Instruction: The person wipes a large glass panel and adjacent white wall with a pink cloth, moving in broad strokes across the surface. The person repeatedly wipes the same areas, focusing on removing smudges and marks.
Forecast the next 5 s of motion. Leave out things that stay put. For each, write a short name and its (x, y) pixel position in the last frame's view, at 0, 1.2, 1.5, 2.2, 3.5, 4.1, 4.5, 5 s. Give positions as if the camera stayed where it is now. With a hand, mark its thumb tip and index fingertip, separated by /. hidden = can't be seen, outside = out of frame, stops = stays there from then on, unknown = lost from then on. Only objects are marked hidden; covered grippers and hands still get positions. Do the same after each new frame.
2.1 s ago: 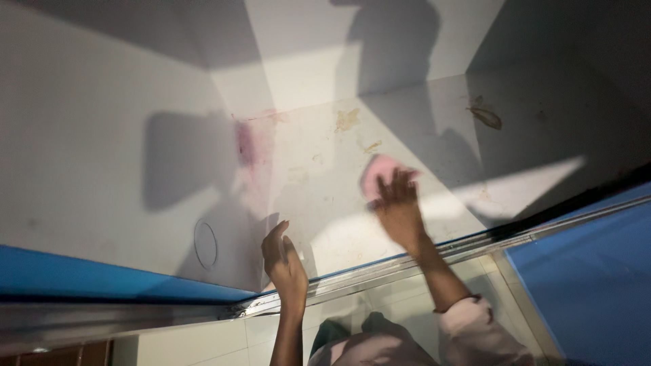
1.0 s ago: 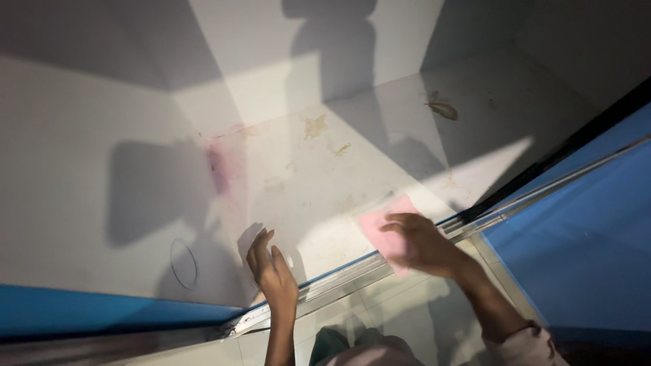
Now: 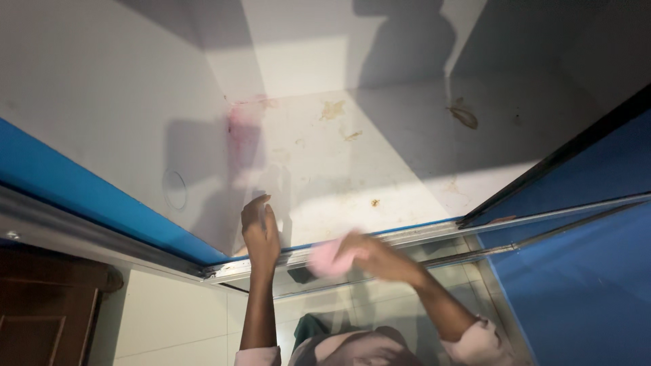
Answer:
pink cloth: (331, 258) (366, 155) (274, 209) (297, 138) (180, 228) outside (154, 141) outside
left hand: (268, 208)/(267, 197) (237, 230)/(243, 216) (221, 244)/(231, 230) (195, 265)/(214, 246) (182, 268)/(178, 256) (194, 271)/(190, 254) (220, 255)/(205, 230) (234, 230)/(218, 204)
right hand: (357, 253)/(340, 253) (363, 174)/(364, 153) (291, 228)/(270, 209) (297, 152)/(291, 134) (202, 236)/(179, 226) (51, 197)/(17, 130) (145, 149)/(154, 117) outside

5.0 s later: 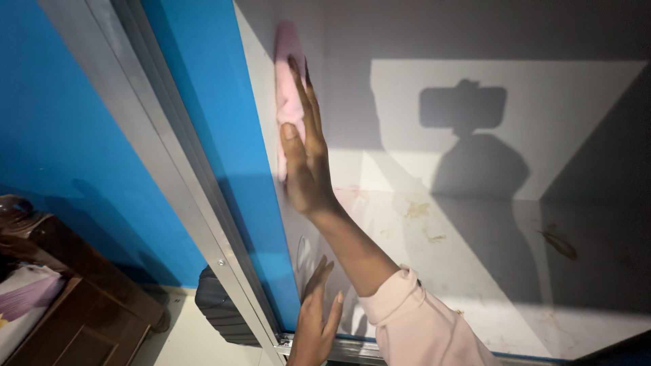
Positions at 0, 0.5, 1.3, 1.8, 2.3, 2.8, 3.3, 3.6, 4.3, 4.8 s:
pink cloth: (289, 91) (321, 181) (324, 165) (368, 268) (472, 277) (359, 275) (493, 258) (444, 235) (456, 223) (415, 203)
left hand: (339, 294)/(329, 264) (340, 302)/(335, 275) (339, 302)/(339, 283) (356, 293)/(351, 275) (368, 294)/(362, 271) (370, 299)/(360, 276) (360, 296)/(351, 274) (355, 297)/(343, 274) stops
right hand: (290, 125)/(297, 74) (318, 180)/(312, 168) (321, 171)/(327, 148) (367, 281)/(365, 260) (459, 295)/(468, 271) (362, 308)/(353, 281) (480, 265)/(490, 249) (428, 247)/(439, 230) (445, 230)/(454, 216) (394, 206)/(410, 193)

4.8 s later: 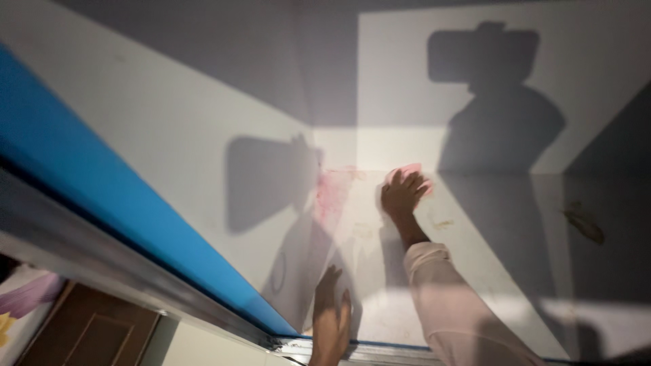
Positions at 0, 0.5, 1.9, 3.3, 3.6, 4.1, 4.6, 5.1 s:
pink cloth: (409, 177) (329, 188) (439, 280) (418, 204) (511, 208) (369, 190) (500, 167) (365, 175)
left hand: (344, 294)/(336, 273) (341, 291)/(333, 270) (351, 299)/(340, 272) (366, 284)/(357, 262) (373, 285)/(361, 261) (378, 280)/(363, 257) (389, 268)/(377, 246) (386, 259)/(381, 238)
right hand: (386, 183)/(402, 166) (318, 208)/(318, 189) (421, 321)/(416, 306) (406, 229)/(408, 206) (483, 219)/(498, 197) (360, 213)/(359, 191) (472, 185)/(483, 164) (358, 200)/(358, 177)

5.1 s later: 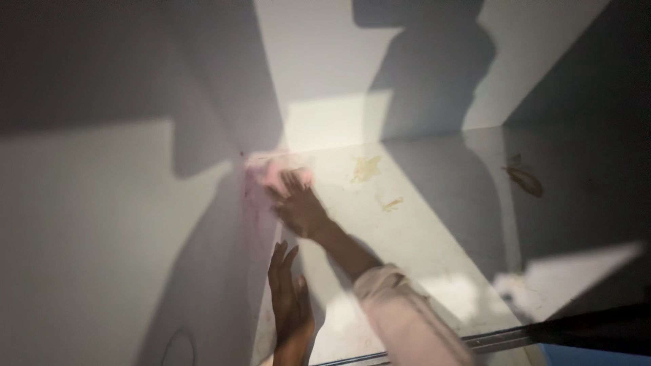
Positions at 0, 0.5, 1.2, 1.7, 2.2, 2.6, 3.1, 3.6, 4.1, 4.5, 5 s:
pink cloth: (285, 177) (386, 148) (327, 152) (267, 206) (425, 181) (465, 215) (287, 270) (431, 235) (417, 287) (304, 321) (435, 290)
left hand: (299, 273)/(295, 249) (298, 273)/(297, 249) (301, 262)/(296, 242) (290, 269)/(281, 245) (298, 265)/(293, 244) (294, 266)/(288, 243) (269, 340)/(268, 306) (302, 344)/(293, 308) (289, 344)/(278, 307) (269, 350)/(262, 310) outside/(260, 332)
right hand: (281, 205)/(278, 181) (385, 170)/(380, 152) (313, 176)/(317, 155) (276, 238)/(257, 214) (413, 200)/(418, 175) (443, 229)/(459, 211) (287, 311)/(277, 279) (422, 266)/(423, 250) (409, 326)/(405, 303) outside/(296, 345) (433, 320)/(428, 289)

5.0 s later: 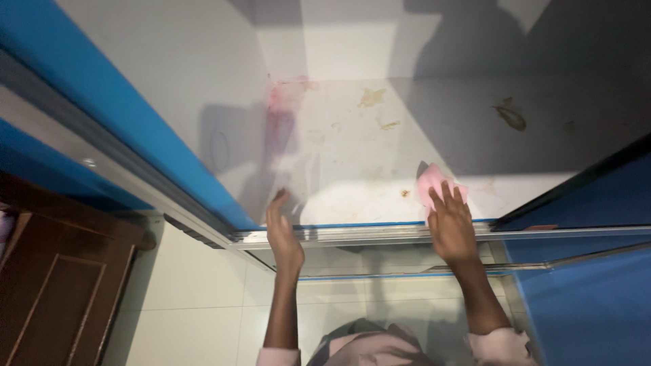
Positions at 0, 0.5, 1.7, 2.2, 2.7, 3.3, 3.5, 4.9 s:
pink cloth: (437, 188) (279, 209) (459, 203) (627, 138) (554, 154) outside outside outside
dark sliding glass panel: (600, 195) (600, 195) (600, 195) (600, 195) (600, 195) (600, 195) outside (588, 75)
left hand: (283, 216)/(286, 194) (254, 275)/(264, 241) (362, 236)/(365, 216) (459, 212)/(461, 193) (499, 199)/(500, 175) (492, 193)/(487, 168) (494, 194)/(487, 169) (418, 200)/(408, 186)
right hand: (431, 212)/(431, 189) (283, 242)/(269, 217) (474, 208)/(467, 189) (541, 164)/(579, 136) (501, 179)/(515, 153) outside outside outside

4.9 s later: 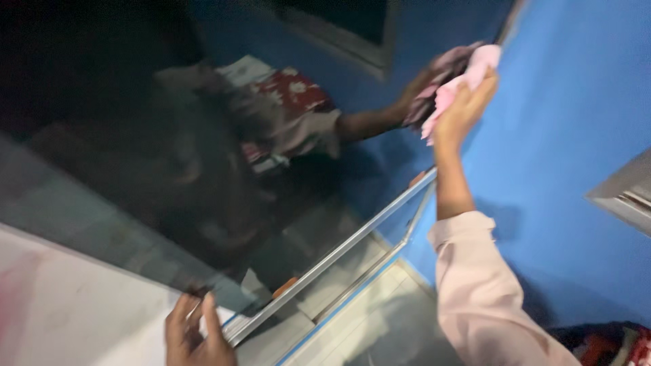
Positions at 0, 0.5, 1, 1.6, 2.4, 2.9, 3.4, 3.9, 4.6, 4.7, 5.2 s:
pink cloth: (463, 86) (423, 131) (371, 174) (313, 219) (305, 225) (260, 200) outside (124, 184) (307, 140) (284, 96) outside
dark sliding glass panel: (264, 132) (203, 154) (76, 206) outside outside outside outside stops
right hand: (469, 88)/(484, 69) (422, 136)/(434, 110) (366, 188)/(375, 155) (306, 238)/(317, 199) (302, 244)/(310, 208) (233, 236)/(251, 187) outside (102, 254)/(82, 172) (285, 159)/(309, 115) (264, 123)/(290, 70) outside

